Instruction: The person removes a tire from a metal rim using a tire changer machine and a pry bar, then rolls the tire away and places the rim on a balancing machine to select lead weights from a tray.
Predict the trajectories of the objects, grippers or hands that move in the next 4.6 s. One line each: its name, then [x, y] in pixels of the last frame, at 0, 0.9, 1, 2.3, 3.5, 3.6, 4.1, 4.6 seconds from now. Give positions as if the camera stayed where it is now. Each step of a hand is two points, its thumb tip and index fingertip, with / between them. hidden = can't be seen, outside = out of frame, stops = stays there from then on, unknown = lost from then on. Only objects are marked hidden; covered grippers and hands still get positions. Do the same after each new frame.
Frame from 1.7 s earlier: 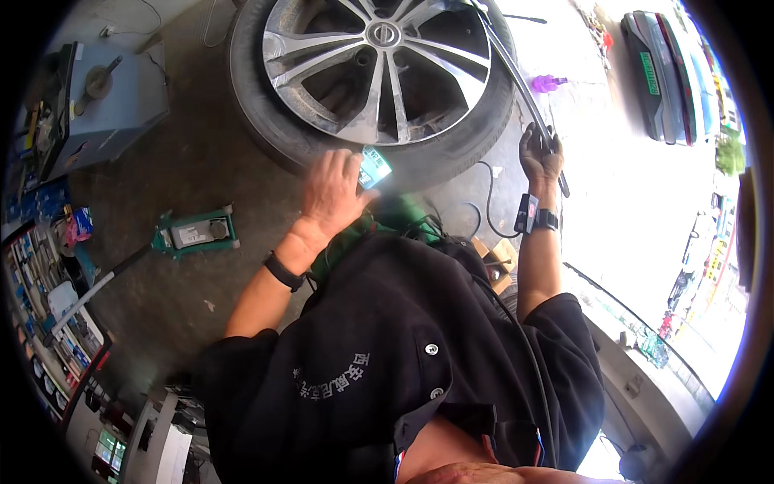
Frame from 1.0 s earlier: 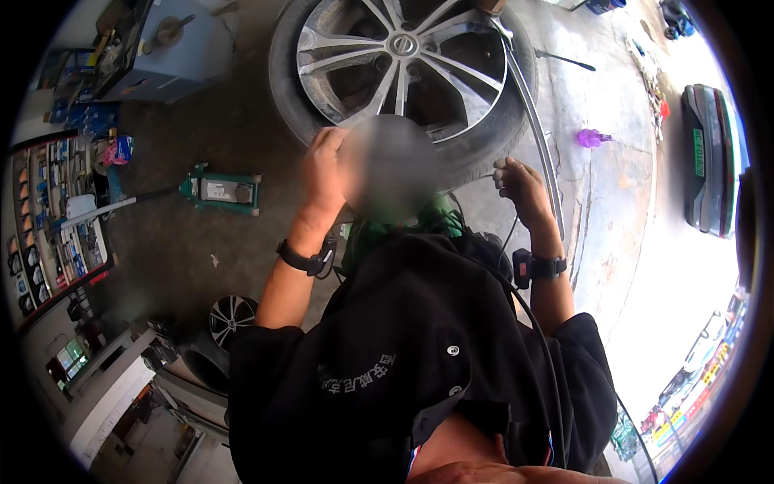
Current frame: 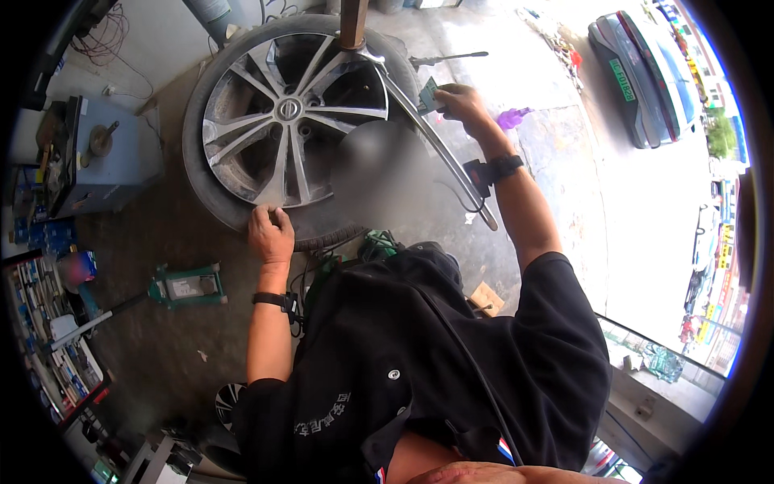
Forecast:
small green and white card: [428, 97] [402, 71] [400, 72] [406, 76] stops
left hand: [280, 210]/[273, 208] [275, 224]/[275, 215] [275, 225]/[275, 216] [252, 226]/[227, 228] [229, 260]/[232, 261] [228, 270]/[231, 270] [315, 315]/[321, 318] [309, 309]/[311, 312]
right hand: [437, 92]/[436, 94] [396, 78]/[407, 73] [397, 81]/[409, 76] [425, 212]/[426, 203] [447, 210]/[449, 196] [443, 221]/[444, 209] [466, 256]/[470, 257] [475, 241]/[476, 240]

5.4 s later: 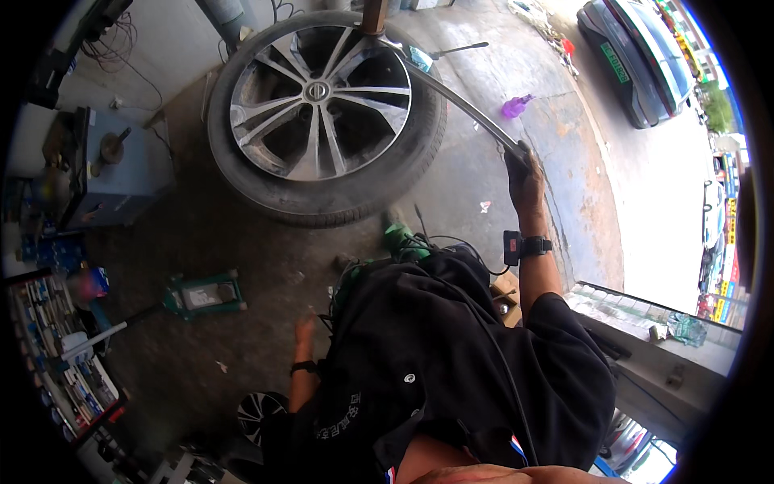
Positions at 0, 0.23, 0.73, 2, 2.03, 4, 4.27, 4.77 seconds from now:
long metal pry bar: [466, 105] [471, 101] [496, 92] [496, 36] [496, 36] hidden [421, 28] [388, 8]
black rubber tire: [319, 201] [319, 201] [319, 201] [319, 201] [319, 201] [247, 150] [244, 115] [219, 113]
left hand: [312, 310]/[311, 318] [309, 310]/[313, 318] [317, 319]/[314, 321] [371, 308]/[369, 308] [371, 306]/[369, 306] [234, 101]/[215, 106] stops
right hand: [530, 153]/[518, 143] [538, 141]/[527, 135] [570, 114]/[561, 109] [550, 20]/[546, 20] [549, 21]/[544, 21] unknown

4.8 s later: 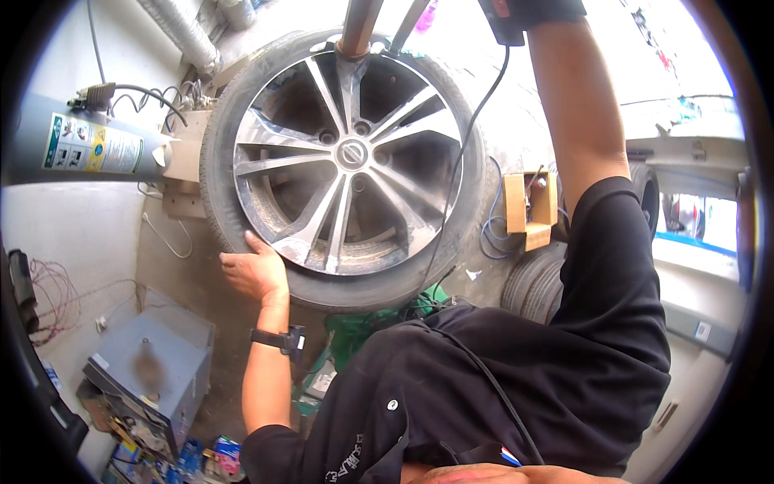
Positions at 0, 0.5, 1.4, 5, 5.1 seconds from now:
long metal pry bar: [411, 21] [400, 33] [410, 41] [520, 18] [523, 19]
black rubber tire: [341, 292] [324, 278] [330, 279] [292, 288] [290, 287]
left hand: [249, 235]/[222, 255] [257, 227]/[231, 249] [256, 229]/[227, 250] outside outside

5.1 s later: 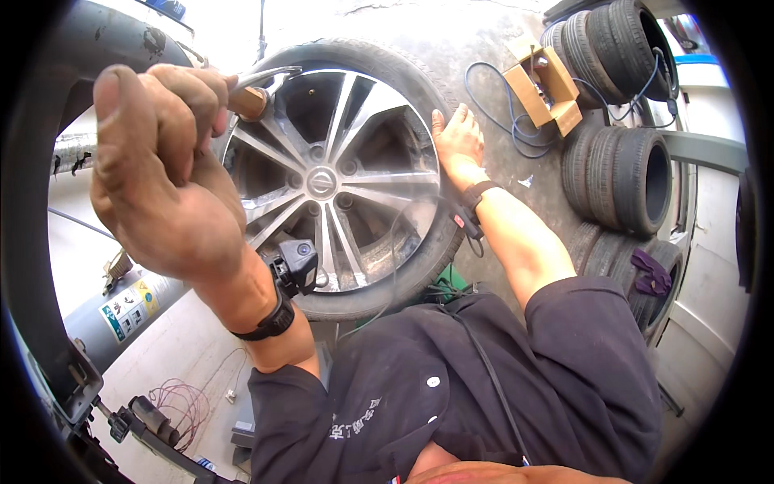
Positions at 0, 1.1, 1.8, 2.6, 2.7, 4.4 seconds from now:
long metal pry bar: [246, 80] [331, 191] [337, 179] [375, 214] [375, 224] [336, 204]
black rubber tire: [345, 305] [324, 299] [396, 312] stops
left hand: [113, 113]/[172, 168] [391, 312]/[379, 310] [417, 276]/[392, 245] [363, 387]/[350, 378] [367, 393]/[357, 387] [415, 374]/[420, 374]
right hand: [435, 113]/[467, 104] [450, 113]/[476, 103] [359, 235]/[345, 209] [340, 227]/[324, 193] [340, 235]/[324, 202] [328, 289]/[303, 258]

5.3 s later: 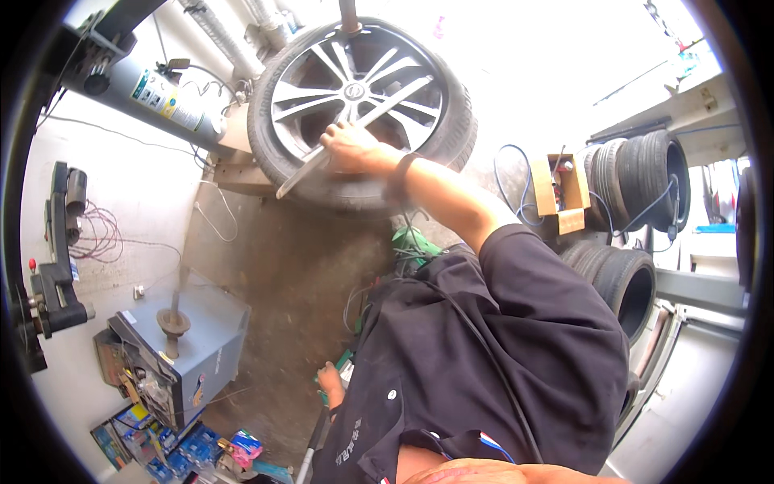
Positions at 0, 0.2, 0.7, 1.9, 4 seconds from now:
long metal pry bar: [357, 129] [346, 130] [326, 151] [510, 158] [473, 90]
black rubber tire: [353, 189] [353, 189] [353, 189] [353, 189] [326, 176]
left hand: [328, 364]/[331, 372] [327, 361]/[331, 368] [336, 368]/[338, 375] [314, 350]/[315, 357] [286, 200]/[302, 192]
right hand: [328, 168]/[328, 143] [328, 159]/[327, 137] [311, 169]/[312, 163] [505, 174]/[512, 180] [452, 103]/[469, 117]

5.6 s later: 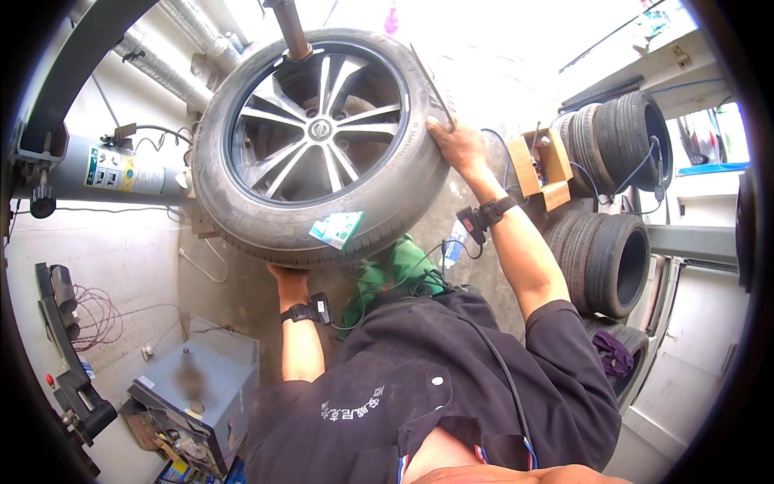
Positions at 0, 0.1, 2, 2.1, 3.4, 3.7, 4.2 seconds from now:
long metal pry bar: [440, 99] [442, 100] [442, 98] [441, 98] [474, 69] [488, 41] outside
black rubber tire: [308, 227] [309, 227] [303, 224] [302, 224] [421, 147] [415, 118] [393, 98]
left hand: [267, 244]/[282, 228] [267, 245]/[282, 229] [271, 243]/[284, 227] [270, 243]/[284, 227] [374, 91]/[366, 107] [373, 53]/[370, 74] [341, 64]/[350, 79]
right hand: [430, 123]/[447, 123] [429, 123]/[447, 123] [431, 118]/[444, 129] [430, 118]/[444, 129] [485, 78]/[497, 87] [494, 47]/[505, 55] [456, 3]/[467, 9]

